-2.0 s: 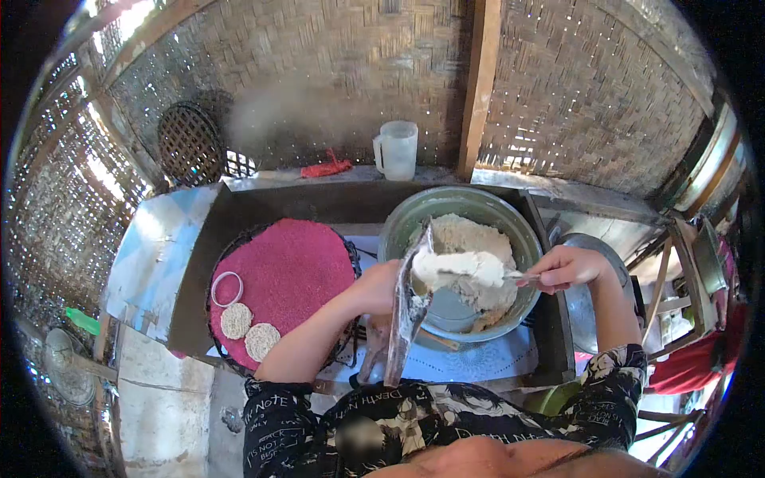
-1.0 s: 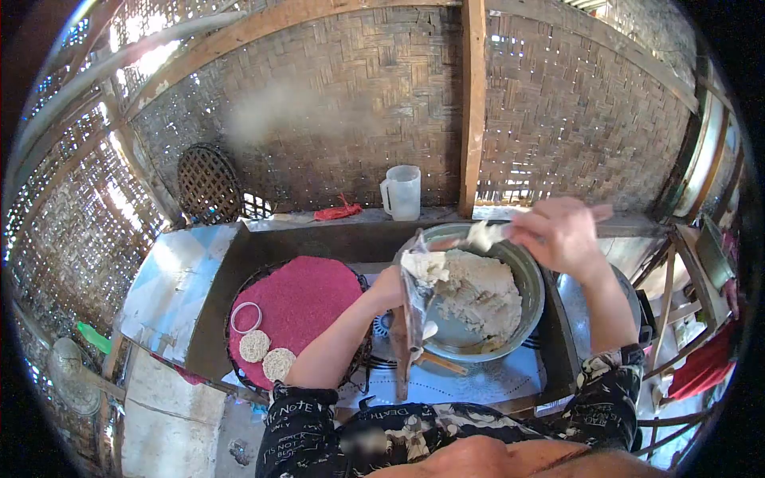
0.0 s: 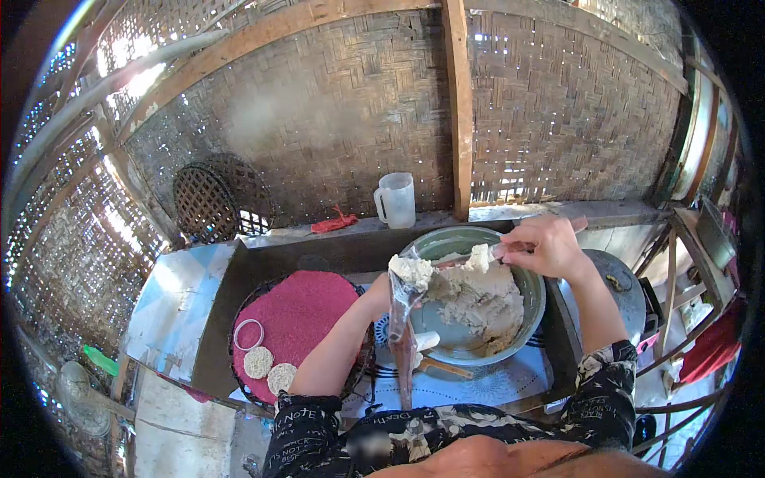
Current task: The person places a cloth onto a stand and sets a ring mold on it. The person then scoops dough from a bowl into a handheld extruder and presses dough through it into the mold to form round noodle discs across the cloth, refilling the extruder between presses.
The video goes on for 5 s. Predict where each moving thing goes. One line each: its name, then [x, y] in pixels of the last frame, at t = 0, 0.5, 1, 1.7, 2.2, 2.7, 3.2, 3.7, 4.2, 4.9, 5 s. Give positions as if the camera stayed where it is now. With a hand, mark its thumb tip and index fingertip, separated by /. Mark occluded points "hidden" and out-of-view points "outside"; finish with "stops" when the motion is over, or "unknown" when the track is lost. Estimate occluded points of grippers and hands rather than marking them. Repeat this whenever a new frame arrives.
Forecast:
wooden extruder body with metal barrel: [406, 284] [414, 283] [425, 285] [428, 265] [420, 264] [420, 261] [421, 261] [381, 250] [375, 254] [457, 287] [464, 291]
wooden plunger with white piston: [405, 344] [406, 342] [411, 340] [423, 327] [424, 319] [427, 323] [431, 330] [428, 314] [414, 314] [461, 235] [451, 250]
wooden dough spatula: [497, 251] [482, 251] [492, 250] [472, 273] [473, 291] [476, 292] [493, 271] [491, 288] [470, 311] [486, 317] [485, 318]
left hand: [421, 304]/[426, 275] [426, 291]/[426, 277] [433, 290]/[427, 276] [434, 274]/[427, 266] [427, 261]/[429, 256] [435, 272]/[436, 258] [438, 289]/[442, 265] [397, 263]/[401, 260] [377, 264]/[386, 261] [454, 274]/[457, 263] [458, 297]/[459, 287]
right hand: [511, 260]/[511, 244] [492, 257]/[495, 244] [500, 255]/[508, 244] [487, 286]/[491, 278] [488, 295]/[492, 288] [490, 301]/[490, 295] [500, 290]/[500, 286] [498, 300]/[499, 292] [481, 319]/[480, 312] [489, 319]/[489, 323] [488, 319]/[488, 323]

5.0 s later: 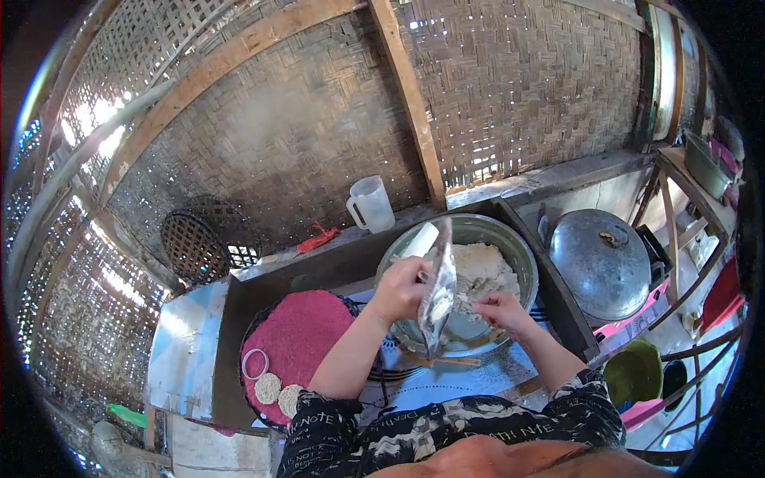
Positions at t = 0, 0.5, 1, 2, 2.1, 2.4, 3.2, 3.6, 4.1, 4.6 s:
wooden extruder body with metal barrel: [438, 287] [245, 301] [203, 412] [210, 364] [205, 357] [191, 375] [231, 364] [229, 354] [233, 361] [221, 356]
wooden plunger with white piston: [416, 249] [345, 313] [309, 353] [181, 364] [192, 349] [189, 353] [228, 344] [225, 338] [230, 349] [218, 340]
wooden dough spatula: [471, 307] [484, 305] [496, 302] stops
left hand: [433, 294]/[431, 284] [286, 301]/[275, 287] [214, 398]/[212, 365] [222, 375]/[215, 357] [220, 368]/[212, 348] [153, 352]/[149, 313] [182, 330]/[194, 328] [184, 324]/[194, 325] [189, 331]/[200, 334] [175, 333]/[198, 320]
right hand: [474, 308]/[477, 311] [444, 292]/[420, 301] [319, 323]/[284, 330] [191, 390]/[178, 347] [198, 374]/[207, 345] [212, 351]/[232, 376] [238, 345]/[259, 363] [234, 344]/[253, 353] [236, 356]/[254, 366] [229, 347]/[243, 351]

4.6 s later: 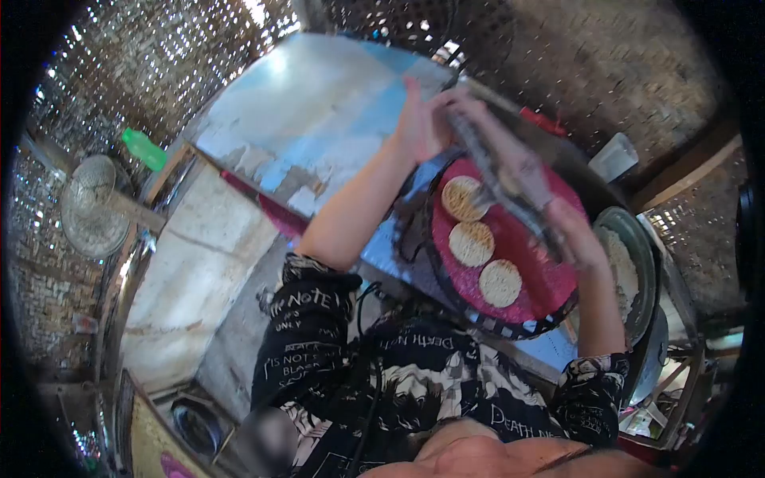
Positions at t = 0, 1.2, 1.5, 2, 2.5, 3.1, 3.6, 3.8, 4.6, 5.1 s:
wooden extruder body with metal barrel: [495, 183] [369, 241] [405, 247] [506, 265] [562, 252] [572, 282] [554, 281] [554, 271] [568, 259] [603, 265]
wooden plunger with white piston: [516, 165] [340, 210] [375, 220] [531, 225] [583, 246] [585, 267] [565, 265] [567, 257] [583, 250] [616, 256]
white plastic ring mold: [465, 198] [463, 196] [499, 197] [541, 281] [532, 282] stops
left hand: [413, 82]/[469, 100] [394, 228]/[366, 205] [437, 243]/[409, 221] [547, 261]/[539, 234] [562, 263]/[556, 245] [517, 174]/[553, 183] [484, 172]/[521, 184] [480, 165]/[519, 178] [556, 235]/[554, 232] [548, 275]/[530, 255]
right hand: [552, 199]/[532, 205] [487, 187]/[491, 186] [523, 200]/[526, 201] [565, 274]/[566, 274] [596, 283]/[565, 294] [607, 278]/[590, 306] [582, 282]/[574, 304] [584, 276]/[578, 293] [610, 287]/[600, 296] [624, 286]/[608, 292]

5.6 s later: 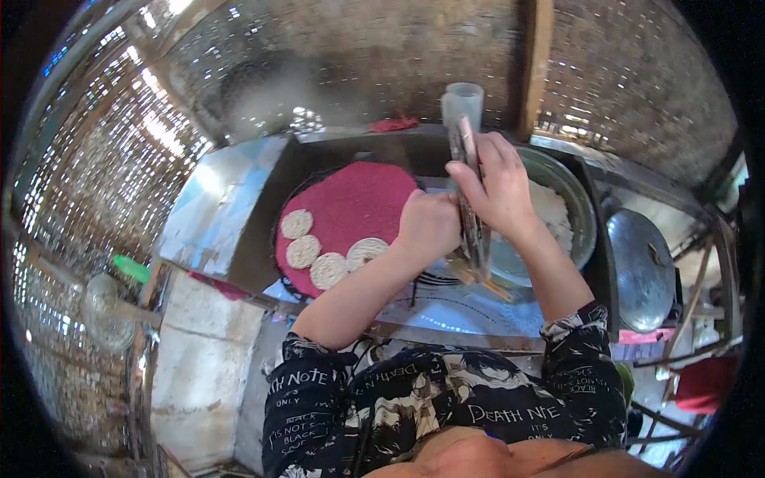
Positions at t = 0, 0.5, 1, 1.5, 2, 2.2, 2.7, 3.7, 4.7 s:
wooden extruder body with metal barrel: [463, 203] [506, 228] [467, 169] [444, 185] [443, 197] [450, 197] [484, 197] [505, 188] [511, 190]
wooden plunger with white piston: [476, 197] [603, 261] [539, 186] [487, 223] [478, 227] [480, 230] [466, 241] [500, 239] [499, 243]
wooden dough spatula: hidden hidden hidden [578, 240] [558, 262] [556, 263] [589, 215] [599, 177] [591, 173]
left hand: [459, 221]/[449, 212] [488, 249]/[487, 232] [502, 180]/[497, 166] [468, 202]/[466, 188] [458, 204]/[454, 196] [460, 212]/[459, 194] [485, 212]/[485, 186] [514, 190]/[503, 177] [520, 197]/[507, 179]
right hand: [460, 172]/[468, 148] [621, 213]/[628, 190] [563, 216]/[565, 210] [588, 241]/[588, 240] [567, 264]/[570, 264] [562, 265]/[571, 262] [607, 230]/[595, 226] [617, 185]/[622, 177] [599, 179]/[603, 171]

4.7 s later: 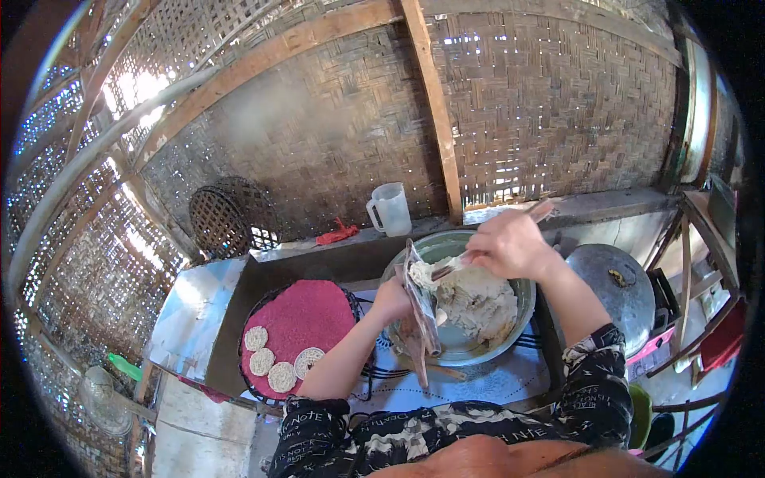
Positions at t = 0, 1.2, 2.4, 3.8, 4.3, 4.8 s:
wooden extruder body with metal barrel: [418, 287] [398, 274] [309, 361] [270, 429] [241, 393] [239, 389]
wooden plunger with white piston: [415, 337] [423, 325] [409, 335] [278, 409] [248, 380] [246, 378]
wooden dough spatula: [469, 258] [461, 288] hidden [494, 322] stops
left hand: [425, 293]/[415, 277] [405, 271]/[411, 268] [330, 364]/[321, 315] [283, 445]/[269, 422] outside outside/[271, 473]
right hand: [477, 261]/[480, 252] [468, 297]/[473, 290] [443, 310]/[387, 324] [312, 451]/[291, 428] [263, 438]/[266, 398] [258, 434]/[262, 393]

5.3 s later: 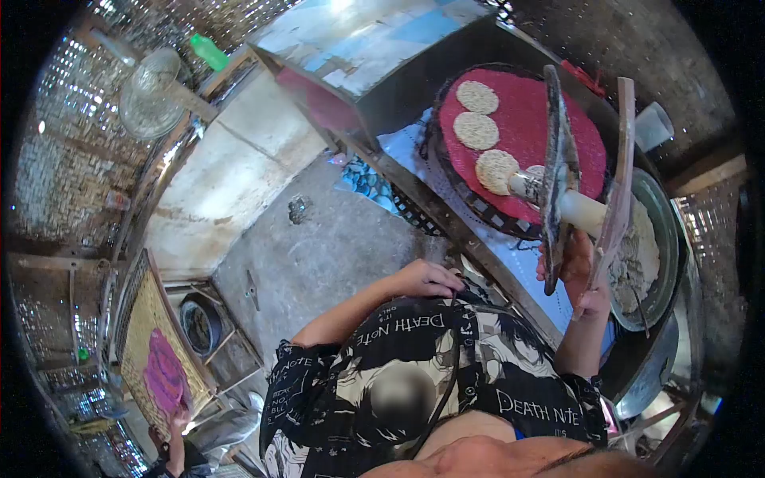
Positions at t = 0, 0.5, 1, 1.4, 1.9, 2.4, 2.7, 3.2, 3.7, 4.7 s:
wooden extruder body with metal barrel: [555, 185] [587, 202] [592, 191] [614, 211] [593, 183] [578, 173] [574, 178] [575, 180] [555, 127] [385, 115]
wooden plunger with white piston: [611, 215] [634, 231] [636, 212] [678, 218] [634, 184] [604, 161] [599, 172] [596, 174] [591, 120] [345, 95]
white plastic ring mold: [538, 183] [538, 183] [538, 183] [538, 183] [538, 183] [538, 183] [538, 183] [538, 183] [538, 183] [541, 147]
left hand: [446, 295]/[461, 285] [458, 253]/[477, 237] [475, 153]/[483, 139] [645, 105]/[681, 46] [558, 32]/[602, 58] [534, 53]/[560, 69] [529, 63]/[551, 81] [526, 61]/[552, 82] [561, 146]/[564, 114] [414, 113]/[405, 115]
right hand: [580, 301]/[569, 219] [614, 309]/[594, 238] [624, 291]/[600, 228] [674, 279]/[595, 255] [651, 231]/[610, 226] [620, 198]/[597, 215] [615, 207]/[594, 229] [610, 210]/[592, 221] [630, 182]/[591, 151] [563, 146]/[568, 148]

